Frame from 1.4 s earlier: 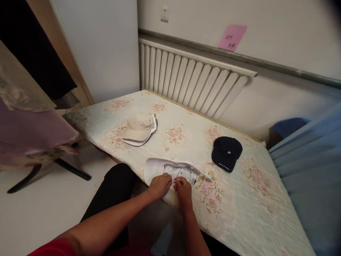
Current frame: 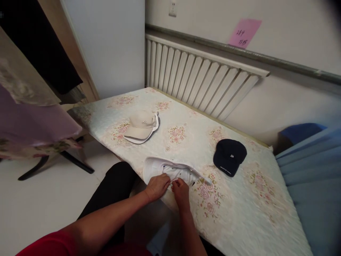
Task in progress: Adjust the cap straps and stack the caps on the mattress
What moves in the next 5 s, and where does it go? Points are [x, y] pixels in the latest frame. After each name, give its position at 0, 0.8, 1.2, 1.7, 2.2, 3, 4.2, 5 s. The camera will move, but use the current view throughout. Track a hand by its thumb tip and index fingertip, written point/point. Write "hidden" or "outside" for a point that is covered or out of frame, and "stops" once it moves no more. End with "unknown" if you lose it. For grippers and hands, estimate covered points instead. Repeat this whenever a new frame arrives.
left hand: [170, 182]/[168, 184] [166, 183]/[166, 185] [164, 184]/[164, 187] [161, 184]/[165, 185] [161, 184]/[164, 186] [157, 182]/[160, 182] [158, 180]/[159, 182] [160, 176]/[159, 179]
right hand: [174, 182]/[172, 185] [173, 181]/[173, 187] [173, 181]/[171, 181] [171, 182]/[170, 181] [169, 181]/[168, 183] [167, 181]/[165, 183] [164, 178]/[162, 178] [166, 182]/[161, 180]

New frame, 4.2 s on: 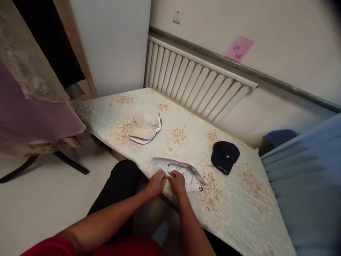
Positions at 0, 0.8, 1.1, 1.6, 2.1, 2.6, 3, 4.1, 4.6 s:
left hand: [165, 178]/[165, 180] [166, 175]/[165, 177] [168, 173]/[165, 172] [163, 174]/[164, 171] [163, 174]/[164, 171] [164, 174]/[164, 171] [165, 173]/[164, 171] [167, 184]/[172, 179] [166, 184]/[172, 178]
right hand: [169, 177]/[168, 176] [172, 180]/[167, 178] stops

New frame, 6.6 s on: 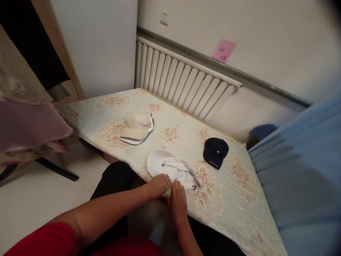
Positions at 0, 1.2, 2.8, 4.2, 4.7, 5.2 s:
white baseball cap: [172, 168] [169, 171] [169, 171] [174, 164] [168, 161] [168, 161]
left hand: [168, 186]/[169, 184] [168, 188]/[171, 183] [162, 203]/[163, 202] [167, 173]/[169, 175] [157, 166]/[157, 165] [158, 167]/[157, 165]
right hand: [170, 195]/[172, 183] [171, 196]/[175, 184] [173, 196]/[178, 184] [171, 195]/[172, 181] [167, 193]/[168, 181] [176, 186]/[172, 183]

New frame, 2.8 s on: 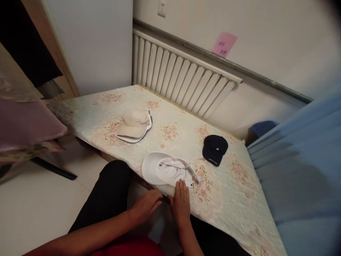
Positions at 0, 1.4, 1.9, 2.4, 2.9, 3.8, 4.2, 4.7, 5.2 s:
white baseball cap: [168, 169] [173, 162] [167, 159] [167, 159] [168, 162] [167, 166] [170, 167] [167, 169] [161, 164]
left hand: [161, 202]/[162, 200] [166, 171]/[168, 173] [156, 164]/[156, 163] [157, 165]/[156, 163] [157, 166]/[155, 162] [157, 167]/[156, 163] [158, 167]/[158, 165] [155, 168]/[154, 168] [172, 162]/[171, 163]
right hand: [172, 194]/[177, 182] [170, 193]/[171, 180] [166, 191]/[167, 179] [175, 184]/[171, 181] [172, 188]/[169, 190] [180, 172]/[179, 174] [191, 173]/[188, 170] [183, 176]/[181, 172] [172, 182]/[169, 175]

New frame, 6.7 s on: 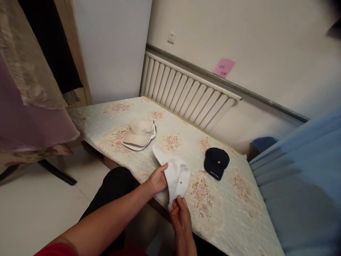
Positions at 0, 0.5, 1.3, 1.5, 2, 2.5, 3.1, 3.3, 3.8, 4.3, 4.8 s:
white baseball cap: [175, 175] [176, 174] [185, 173] [189, 176] [192, 175] [194, 174] [188, 168] [186, 166] [186, 167] [187, 168] [188, 170]
left hand: [169, 164]/[176, 165] [178, 177]/[183, 175] [184, 163]/[192, 162] [188, 164]/[195, 163] [188, 166]/[196, 165] [185, 163]/[193, 161] [196, 175]/[200, 175] [200, 181]/[200, 179] [200, 181]/[200, 181] [201, 184]/[199, 182] [190, 166]/[190, 171]
right hand: [177, 195]/[178, 193] [177, 196]/[179, 194] [181, 203]/[182, 201] [180, 199]/[180, 200] [194, 197]/[191, 200] [206, 193]/[206, 194] [198, 189]/[199, 190] [195, 188]/[198, 185] [204, 187]/[208, 178] [200, 186]/[200, 181] [204, 187]/[205, 183]

